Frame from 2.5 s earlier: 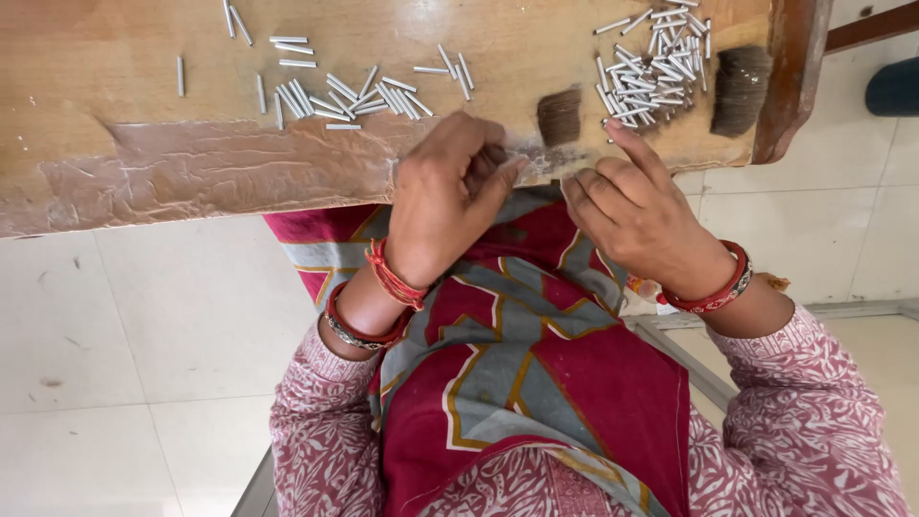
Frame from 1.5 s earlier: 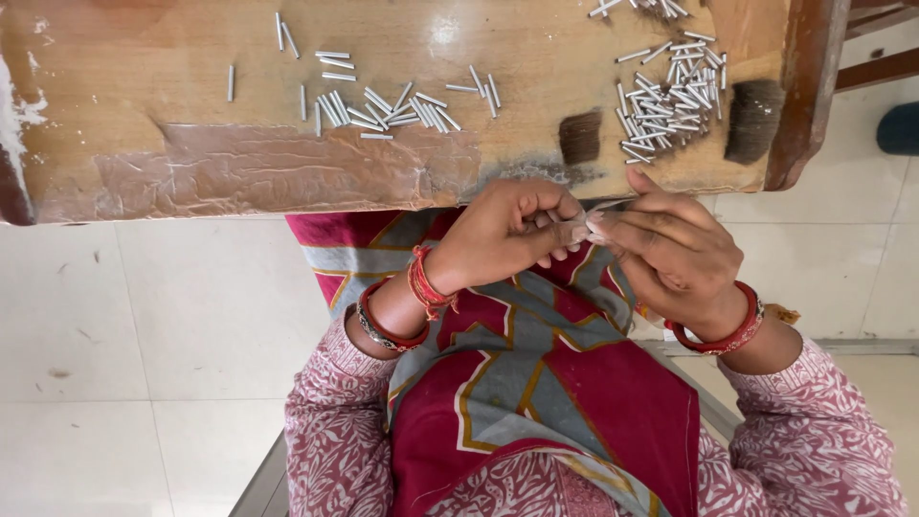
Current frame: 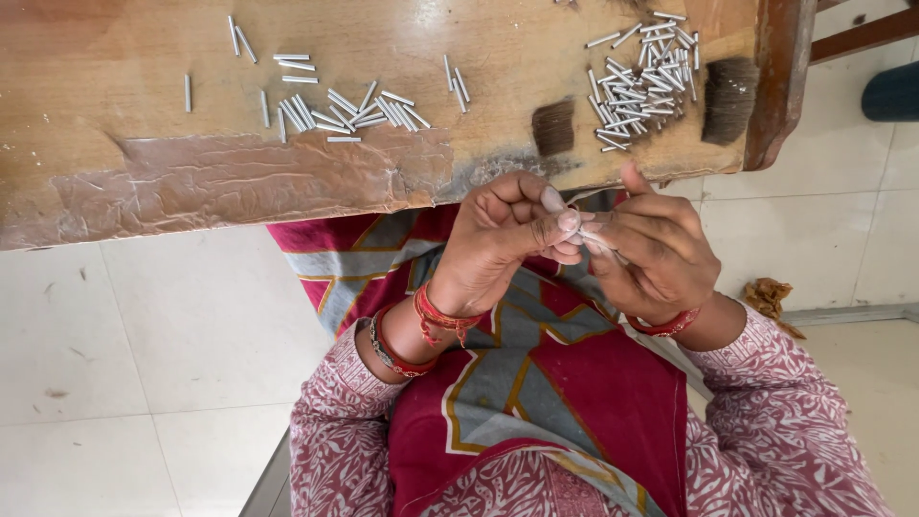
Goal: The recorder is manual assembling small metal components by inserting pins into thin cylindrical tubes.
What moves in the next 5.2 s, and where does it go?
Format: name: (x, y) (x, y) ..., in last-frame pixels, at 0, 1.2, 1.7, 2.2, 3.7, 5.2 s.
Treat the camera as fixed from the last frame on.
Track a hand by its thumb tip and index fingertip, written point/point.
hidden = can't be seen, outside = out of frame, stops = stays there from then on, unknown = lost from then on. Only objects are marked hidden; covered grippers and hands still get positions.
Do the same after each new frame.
small brown bristle bundle: (553, 128) (553, 128) (553, 128) (563, 149) (546, 120) (546, 120)
thin silver tube: (579, 234) (578, 219) (583, 206) hidden hidden hidden
left hand: (557, 219)/(557, 207) (557, 215)/(551, 203) (562, 205)/(560, 194) (555, 140)/(554, 127) (515, 152)/(496, 121) (481, 126)/(487, 116)
right hand: (588, 236)/(593, 219) (596, 226)/(588, 205) (600, 212)/(589, 200) (617, 178)/(581, 180) (578, 198)/(569, 185) (620, 200)/(599, 189)

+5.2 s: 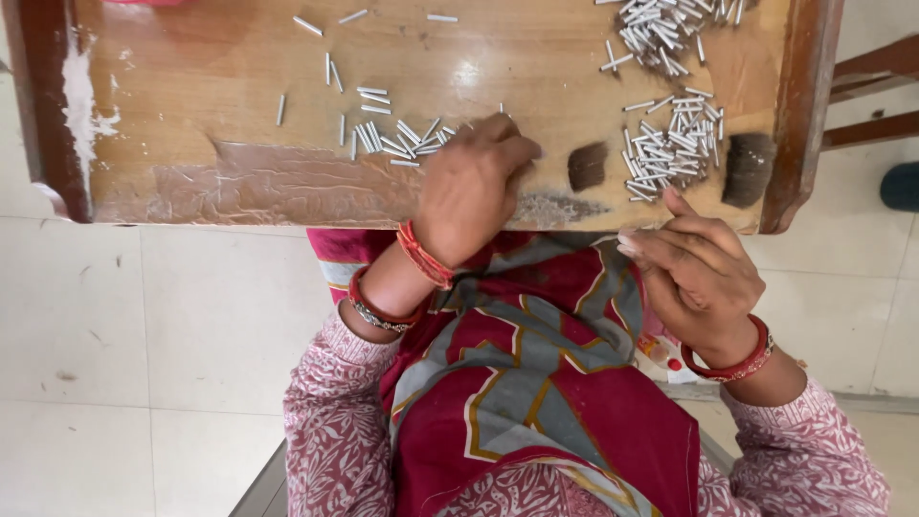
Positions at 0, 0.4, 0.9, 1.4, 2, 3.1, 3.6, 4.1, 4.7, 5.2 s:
small brown bristle bundle: (587, 167) (587, 167) (587, 167) (587, 167) (587, 167) (587, 167) (587, 167) (587, 167) (587, 167) (583, 194)
thin silver tube: hidden hidden (619, 248) (612, 213) (605, 241) (602, 246) (601, 251) (604, 260) (607, 243) hidden
left hand: (530, 169)/(536, 161) (500, 128)/(510, 121) (594, 243)/(601, 229) (587, 240)/(608, 207) (575, 224)/(578, 211) (579, 229)/(576, 217) (579, 229)/(575, 217) (578, 239)/(576, 222) (588, 230)/(585, 219) (578, 184)/(583, 170)
right hand: (648, 245)/(630, 232) (645, 246)/(633, 236) (656, 217)/(656, 211) (641, 209)/(648, 202) (622, 251)/(622, 235) (610, 253)/(615, 238) (616, 255)/(617, 239) (610, 265)/(613, 243) (624, 252)/(625, 237) (623, 241)/(596, 228)

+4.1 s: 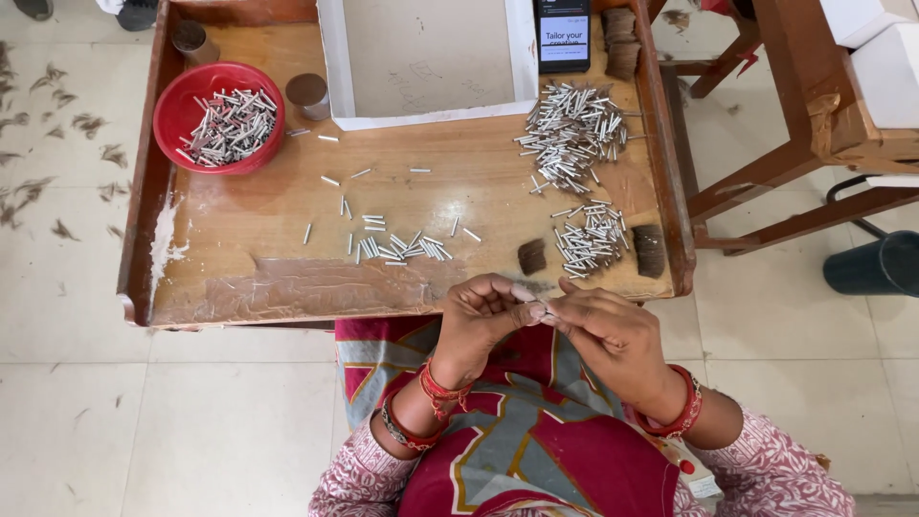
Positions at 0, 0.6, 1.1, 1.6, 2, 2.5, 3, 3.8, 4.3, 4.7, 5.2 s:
small brown bristle bundle: (531, 257) (531, 257) (532, 276) (535, 278) (538, 277) (522, 262) stops
thin silver tube: (471, 234) (471, 234) (471, 234) (471, 234) (471, 234) (471, 234) (471, 234) (471, 234) (482, 251) (535, 310) (538, 314)
left hand: (531, 308)/(527, 295) (539, 302)/(536, 294) (531, 272)/(532, 261) (536, 288)/(535, 260) (534, 290)/(535, 259) (531, 271)/(524, 246) (525, 322)/(513, 307) (537, 324)/(541, 326) (477, 255)/(480, 248) (537, 322)/(539, 310) (537, 326)/(541, 316)
right hand: (555, 322)/(551, 302) (566, 312)/(562, 299) (574, 312)/(550, 303) (556, 312)/(550, 302) (554, 309)/(550, 305) (548, 316)/(548, 306) (547, 330)/(545, 318) (563, 326)/(550, 313) (563, 321)/(555, 308) (563, 329)/(564, 320) (561, 332)/(562, 320)

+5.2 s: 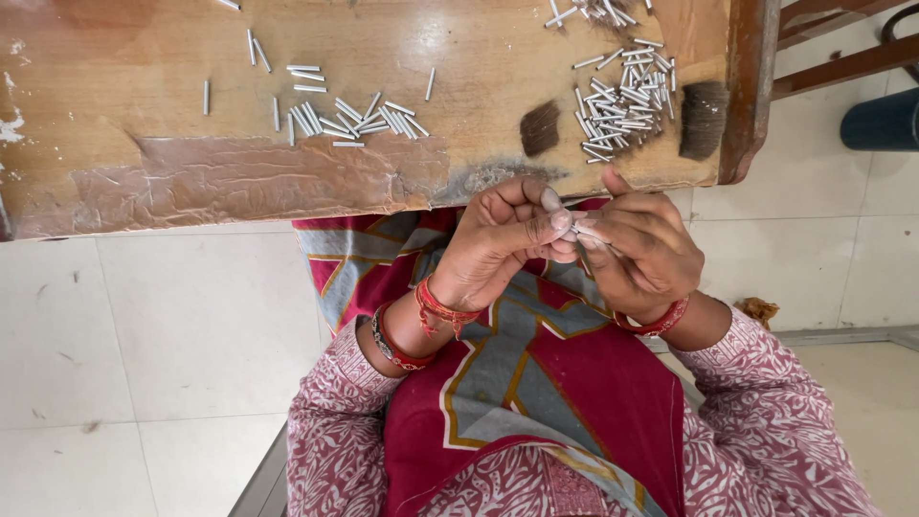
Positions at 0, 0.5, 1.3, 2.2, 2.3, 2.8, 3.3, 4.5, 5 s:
small brown bristle bundle: (538, 129) (538, 129) (538, 129) (543, 138) (546, 141) (549, 154) (550, 143) (540, 132) (540, 132)
thin silver tube: (573, 231) (569, 208) (568, 215) hidden hidden hidden hidden hidden hidden
left hand: (549, 221)/(555, 206) (545, 207)/(541, 192) (549, 216)/(544, 203) (540, 131)/(535, 109) (544, 136)/(538, 121) (547, 164)/(546, 131) (545, 159)/(546, 119) (548, 215)/(536, 207) (546, 221)/(555, 221)
right hand: (580, 230)/(585, 217) (583, 214)/(581, 195) (584, 226)/(577, 206) (619, 188)/(589, 168) (596, 197)/(566, 183) (567, 198)/(567, 187) (571, 204)/(567, 198) (569, 223)/(567, 210) (584, 223)/(573, 209)

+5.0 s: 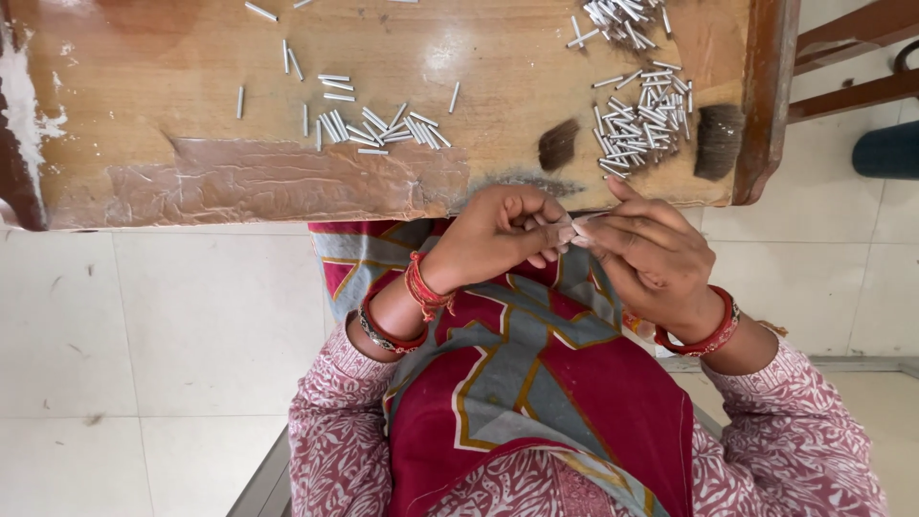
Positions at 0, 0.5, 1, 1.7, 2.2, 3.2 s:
thin silver tube: (454, 96) (517, 159) (589, 231) stops
left hand: (557, 232)/(566, 233) (496, 125)/(489, 108) (561, 219)/(566, 206) (561, 218)/(563, 207) stops
right hand: (595, 236)/(584, 221) (601, 227)/(593, 214) (599, 237)/(604, 228) (592, 229)/(591, 213) (598, 231)/(593, 212) (607, 231)/(600, 213)

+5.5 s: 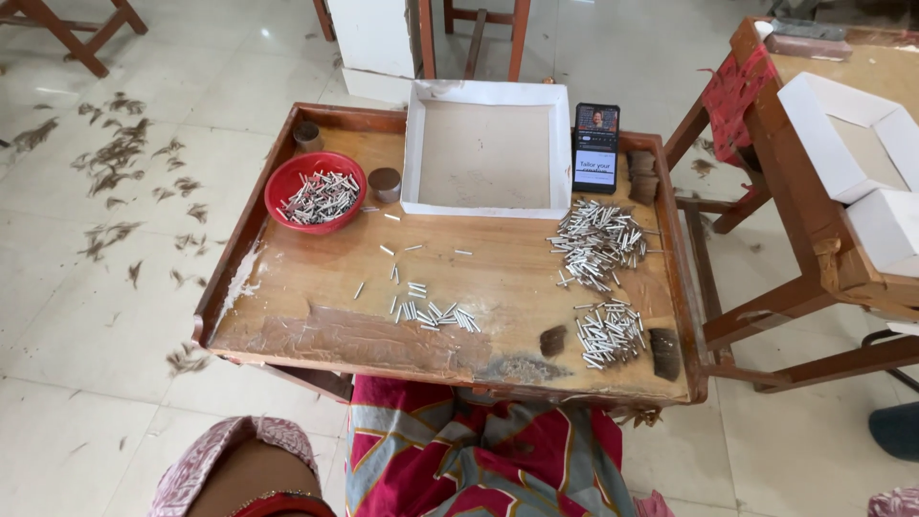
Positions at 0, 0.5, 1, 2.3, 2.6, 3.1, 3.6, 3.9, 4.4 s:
small brown bristle bundle: (553, 340) (553, 340) (553, 340) (553, 340) (553, 340) (542, 367) (548, 377) (553, 379) (544, 363)

